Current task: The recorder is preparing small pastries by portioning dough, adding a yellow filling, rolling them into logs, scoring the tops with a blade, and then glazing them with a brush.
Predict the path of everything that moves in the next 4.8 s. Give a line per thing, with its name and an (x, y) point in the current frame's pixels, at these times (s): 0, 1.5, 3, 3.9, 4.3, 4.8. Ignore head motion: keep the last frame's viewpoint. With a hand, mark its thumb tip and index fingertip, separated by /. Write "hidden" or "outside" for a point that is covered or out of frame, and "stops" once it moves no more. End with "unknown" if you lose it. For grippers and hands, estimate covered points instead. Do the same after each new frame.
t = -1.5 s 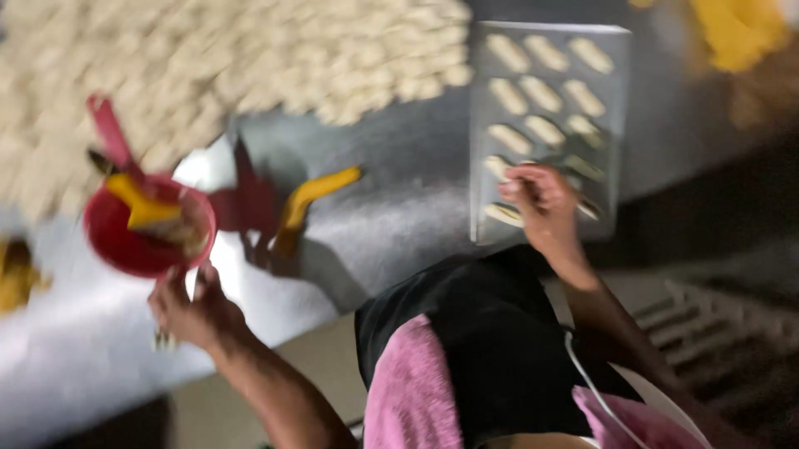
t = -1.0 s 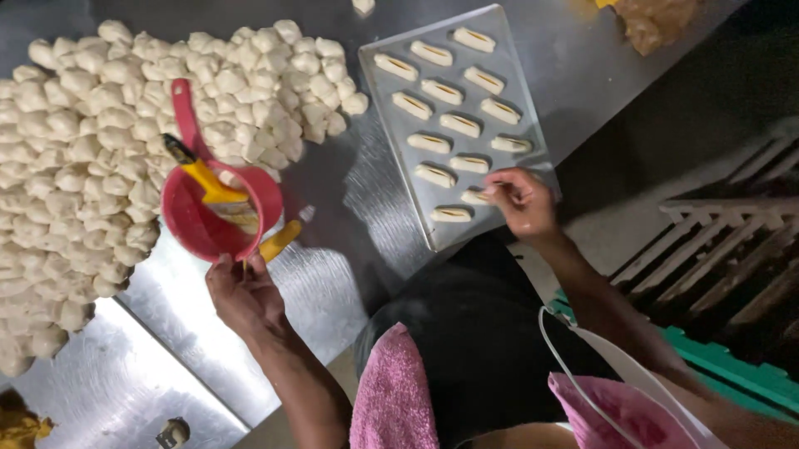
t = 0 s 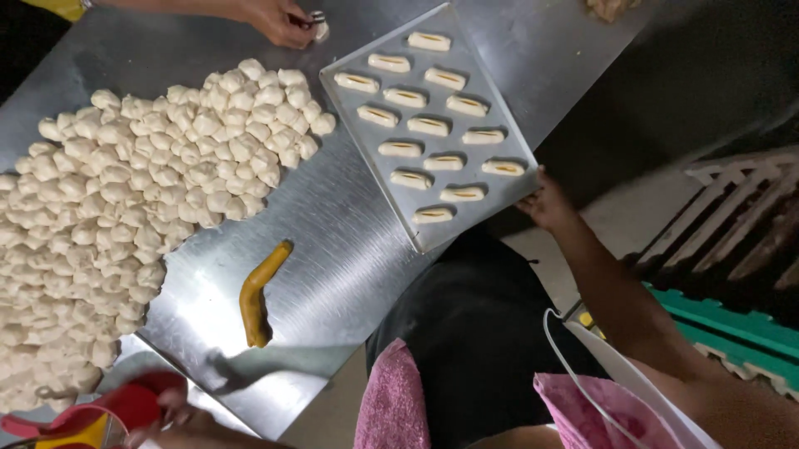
metal tray of scored pastries: (431, 127) (628, 80) outside hidden hidden hidden
left hand: (193, 386)/(178, 389) (547, 103)/(547, 113) outside (549, 123)/(552, 125) (520, 130)/(522, 134) (516, 134)/(518, 134)
right hand: (544, 165)/(526, 174) (615, 187)/(613, 172) (541, 223)/(543, 205) (556, 189)/(553, 182) (583, 155)/(583, 146) (570, 137)/(561, 130)

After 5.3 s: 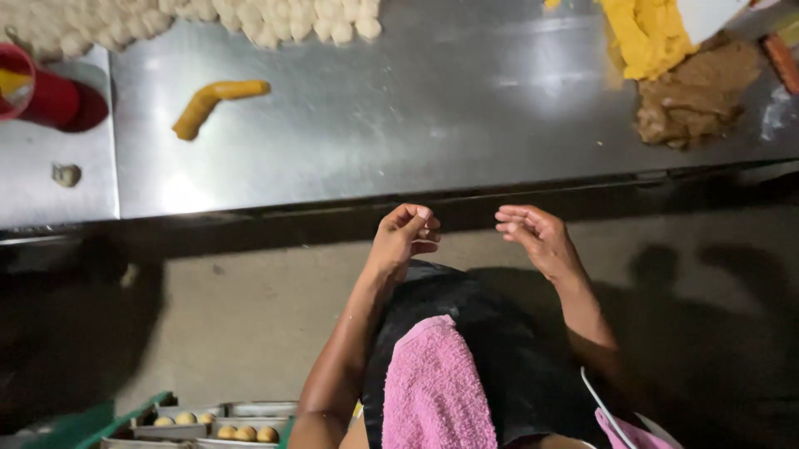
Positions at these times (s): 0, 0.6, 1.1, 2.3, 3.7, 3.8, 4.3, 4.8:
empty metal baking tray: hidden hidden outside outside outside outside outside (564, 40)
left hand: (424, 210)/(428, 217) (442, 108)/(445, 117) outside outside outside outside outside (487, 95)/(480, 112)
right hand: (512, 221)/(504, 210) (541, 109)/(535, 95) outside outside outside outside outside (624, 187)/(619, 199)

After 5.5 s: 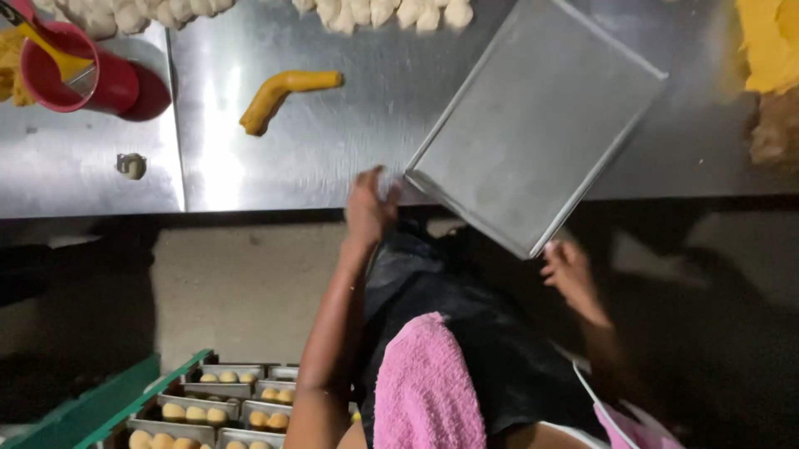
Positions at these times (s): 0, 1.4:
bent rope of yellow filling: (278, 86) (352, 50)
left hand: (397, 185)/(380, 166) (356, 62)/(354, 36)
right hand: (548, 247)/(544, 249) (440, 172)/(434, 169)

